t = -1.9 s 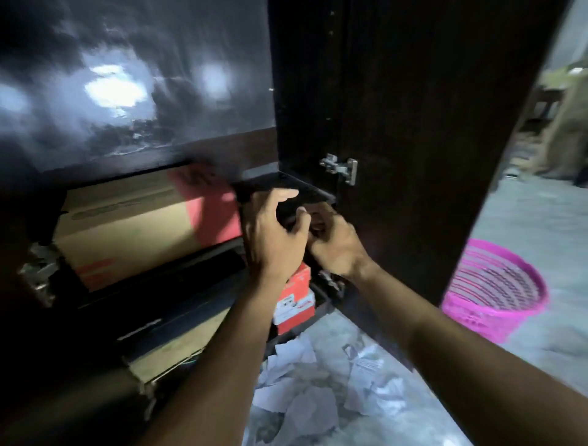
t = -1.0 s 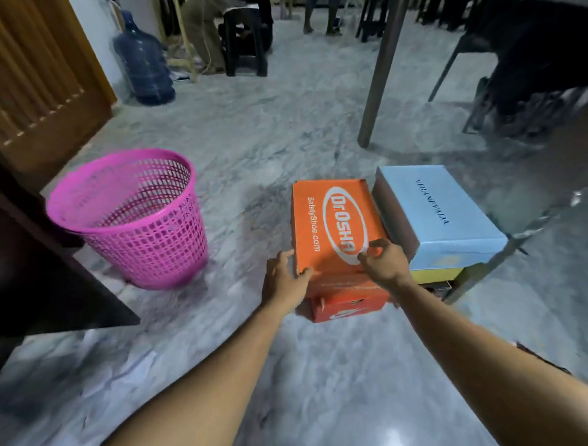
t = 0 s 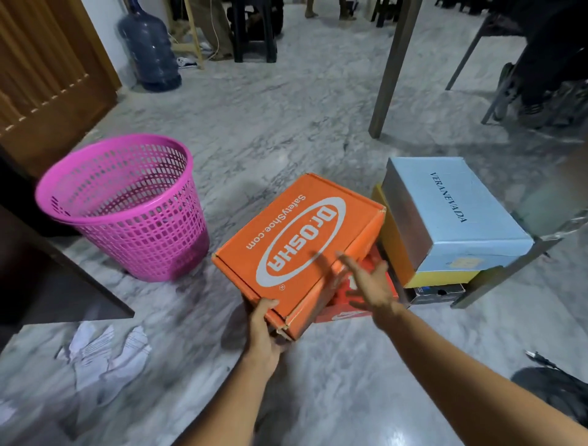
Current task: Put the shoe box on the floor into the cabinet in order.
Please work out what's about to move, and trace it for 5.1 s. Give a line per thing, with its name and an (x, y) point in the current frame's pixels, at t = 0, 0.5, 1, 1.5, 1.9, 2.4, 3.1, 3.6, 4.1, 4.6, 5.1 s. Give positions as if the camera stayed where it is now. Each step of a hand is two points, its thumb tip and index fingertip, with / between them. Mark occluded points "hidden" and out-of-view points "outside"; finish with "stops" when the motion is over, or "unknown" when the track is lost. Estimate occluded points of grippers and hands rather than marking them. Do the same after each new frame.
orange Dr.OSHA shoe box: (300, 250) (215, 269) outside hidden hidden hidden hidden hidden hidden hidden hidden
red Nike shoe box: (354, 294) (354, 294) (354, 294) (354, 294) (354, 294) (354, 294) (354, 294) (354, 294) (354, 294) (337, 264) (292, 280)
left hand: (280, 302)/(282, 299) (113, 354)/(137, 318) unknown
right hand: (334, 251)/(361, 259) (320, 287)/(315, 267) outside unknown

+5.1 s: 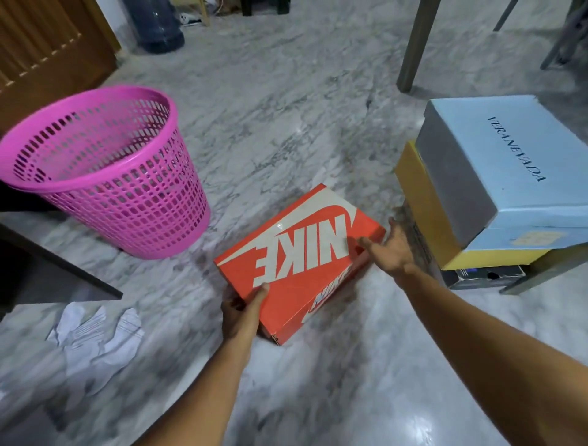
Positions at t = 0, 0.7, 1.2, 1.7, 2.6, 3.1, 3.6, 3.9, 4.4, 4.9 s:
red Nike shoe box: (299, 260) (272, 280) hidden hidden hidden hidden hidden hidden hidden hidden
light blue Veranevada shoe box: (510, 166) (510, 166) (510, 166) (510, 166) (510, 166) (510, 166) (510, 166) (510, 166) (510, 166) (531, 160)
left hand: (270, 285)/(251, 284) (161, 294)/(184, 292) unknown
right hand: (357, 240)/(386, 228) (362, 283)/(359, 275) unknown

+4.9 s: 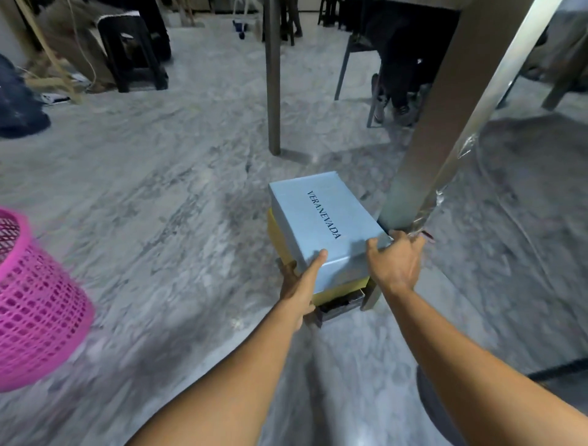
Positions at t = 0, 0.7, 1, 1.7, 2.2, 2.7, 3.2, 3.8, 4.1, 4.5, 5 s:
light blue Veranevada shoe box: (326, 228) (218, 232) hidden hidden hidden hidden hidden hidden hidden hidden hidden
yellow Lace Lynelle shoe box: (317, 280) (317, 280) (317, 280) (317, 280) (317, 280) (317, 280) (317, 280) (317, 280) (317, 280) (317, 280) (316, 246)
left hand: (326, 247)/(305, 257) (296, 300)/(269, 273) outside/(80, 300) unknown
right hand: (373, 238)/(387, 238) (292, 291)/(327, 257) (197, 362)/(230, 261) unknown

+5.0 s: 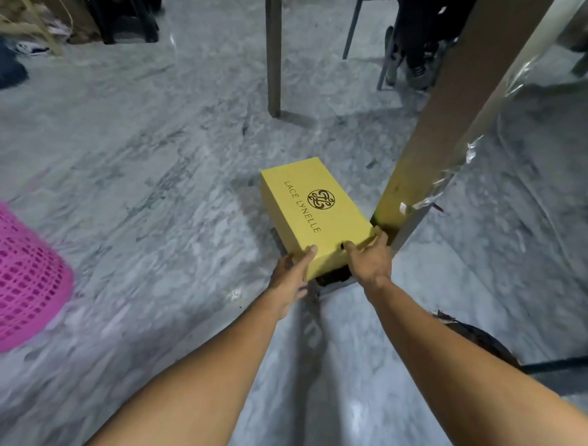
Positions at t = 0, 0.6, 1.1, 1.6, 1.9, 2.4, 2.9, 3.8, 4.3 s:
yellow Lace Lynelle shoe box: (315, 213) (245, 244) outside hidden hidden hidden hidden hidden hidden
left hand: (318, 247)/(304, 254) (228, 334)/(222, 297) unknown
right hand: (345, 242)/(373, 232) (294, 280)/(299, 250) unknown

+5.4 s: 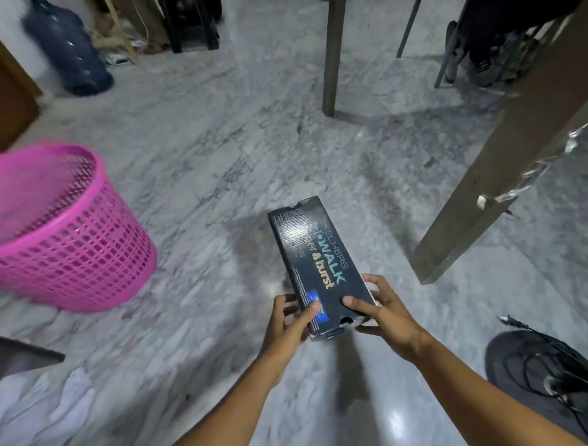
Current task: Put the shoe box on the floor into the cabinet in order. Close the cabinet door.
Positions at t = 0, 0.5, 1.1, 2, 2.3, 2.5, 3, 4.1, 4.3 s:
dark Skechers GoWalk shoe box: (320, 265) outside hidden hidden hidden hidden hidden hidden hidden
left hand: (319, 305)/(307, 300) (4, 389)/outside unknown
right hand: (345, 301)/(355, 277) (22, 396)/(96, 219) unknown

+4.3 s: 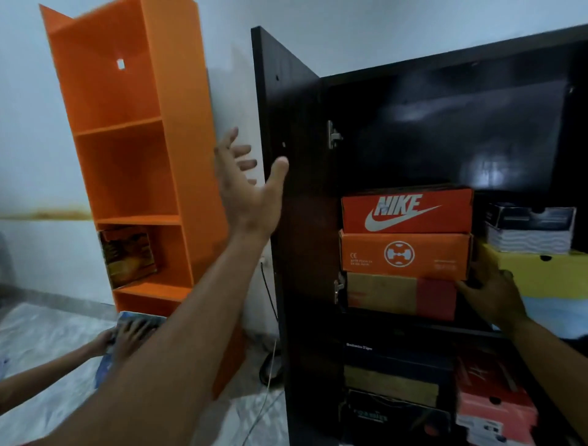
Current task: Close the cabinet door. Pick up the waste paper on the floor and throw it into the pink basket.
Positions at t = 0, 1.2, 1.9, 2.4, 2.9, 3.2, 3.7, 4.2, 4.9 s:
dark cabinet door with silver handle: (301, 239) (418, 223) (414, 228) (403, 218) (396, 218) (393, 215) (373, 372) stops
dark cabinet door with silver handle: outside outside outside (573, 240) (557, 238) (562, 234) (541, 248) stops
left hand: (283, 157)/(240, 131) (439, 91)/(456, 111) (452, 103)/(467, 110) (460, 100)/(471, 112) (453, 115)/(463, 115) (454, 115)/(460, 113) unknown
right hand: (450, 276)/(464, 268) outside outside (556, 73)/(538, 85) (514, 95)/(500, 102) (507, 98)/(494, 104) unknown

